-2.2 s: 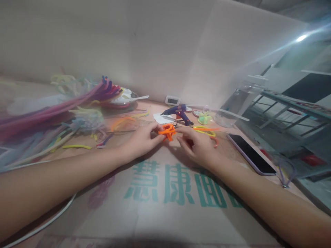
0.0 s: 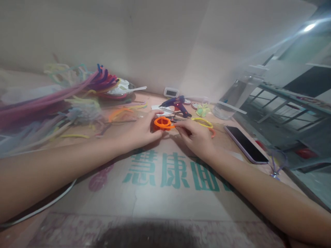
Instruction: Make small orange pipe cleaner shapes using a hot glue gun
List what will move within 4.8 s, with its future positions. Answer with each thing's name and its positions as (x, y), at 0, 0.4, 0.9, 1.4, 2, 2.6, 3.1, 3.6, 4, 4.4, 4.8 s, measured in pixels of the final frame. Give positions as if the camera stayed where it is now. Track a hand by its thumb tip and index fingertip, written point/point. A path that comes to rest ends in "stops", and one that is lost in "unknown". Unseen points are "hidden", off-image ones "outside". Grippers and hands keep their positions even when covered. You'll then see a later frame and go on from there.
orange pipe cleaner shape: (164, 124) (164, 124) (165, 126) (166, 130) (166, 132) (168, 133) (167, 135) stops
left hand: (164, 132)/(164, 115) (164, 132)/(164, 115) (162, 134)/(167, 118) (161, 138)/(168, 121) (159, 138)/(167, 122) (165, 134)/(167, 133) (166, 134)/(163, 137) (165, 135)/(164, 137) (166, 134)/(162, 137) stops
right hand: (178, 128)/(173, 127) (175, 131)/(173, 128) (177, 129)/(174, 127) (176, 130)/(168, 127) (174, 132)/(166, 129) (174, 133)/(169, 134) (173, 134)/(167, 135) stops

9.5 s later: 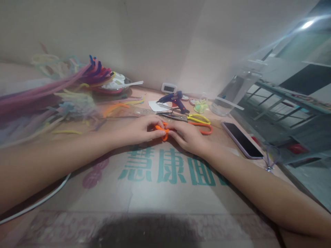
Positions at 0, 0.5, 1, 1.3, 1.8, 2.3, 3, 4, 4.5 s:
left hand: (167, 133)/(161, 135) (165, 132)/(162, 134) (163, 127)/(162, 133) (163, 126)/(163, 132) (165, 131)/(162, 134) stops

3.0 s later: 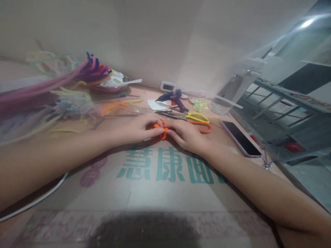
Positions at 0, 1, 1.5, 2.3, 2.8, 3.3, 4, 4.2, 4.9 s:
left hand: (165, 131)/(160, 133) (165, 131)/(160, 134) (163, 131)/(160, 134) (164, 130)/(162, 132) (164, 128)/(161, 131) (164, 130)/(163, 130) (159, 127)/(157, 129) (157, 129)/(158, 130) (161, 129)/(160, 130)
right hand: (167, 131)/(161, 130) (167, 131)/(161, 130) (166, 132)/(161, 131) (167, 131)/(162, 131) (167, 130)/(162, 129) (169, 128)/(164, 129) (173, 126)/(164, 119) (170, 129)/(162, 121) (169, 128)/(164, 126)

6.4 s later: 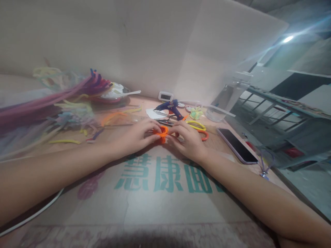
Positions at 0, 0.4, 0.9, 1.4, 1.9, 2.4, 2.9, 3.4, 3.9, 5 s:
orange pipe cleaner shape: (162, 134) (163, 134) (161, 135) (162, 129) (162, 131) (162, 132) (163, 133) (162, 133) (160, 132) (158, 128)
blue hot glue gun: (169, 106) (169, 106) (169, 106) (169, 106) (169, 106) (169, 106) (167, 108) (176, 97) (191, 119) hidden
left hand: (162, 137)/(162, 135) (161, 138)/(159, 137) (156, 138)/(155, 138) (156, 129)/(154, 130) (156, 131)/(155, 132) (155, 135)/(156, 135) (156, 136)/(158, 136) (157, 136)/(158, 138) (159, 136)/(153, 135) (157, 134)/(153, 129)
right hand: (167, 136)/(168, 136) (165, 138)/(169, 137) (164, 145)/(163, 142) (164, 156)/(166, 157) (170, 135)/(171, 139) (178, 113)/(180, 107) (166, 114)/(169, 116) (174, 106)/(171, 105) (186, 125)/(187, 128) unknown

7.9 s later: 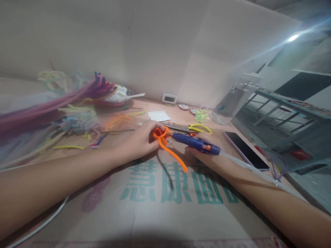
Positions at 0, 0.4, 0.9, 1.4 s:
blue hot glue gun: (195, 143) (196, 144) (195, 141) (199, 134)
right hand: (183, 146)/(194, 150) (184, 147)/(192, 148) (186, 143)/(190, 146) (191, 138)/(195, 141)

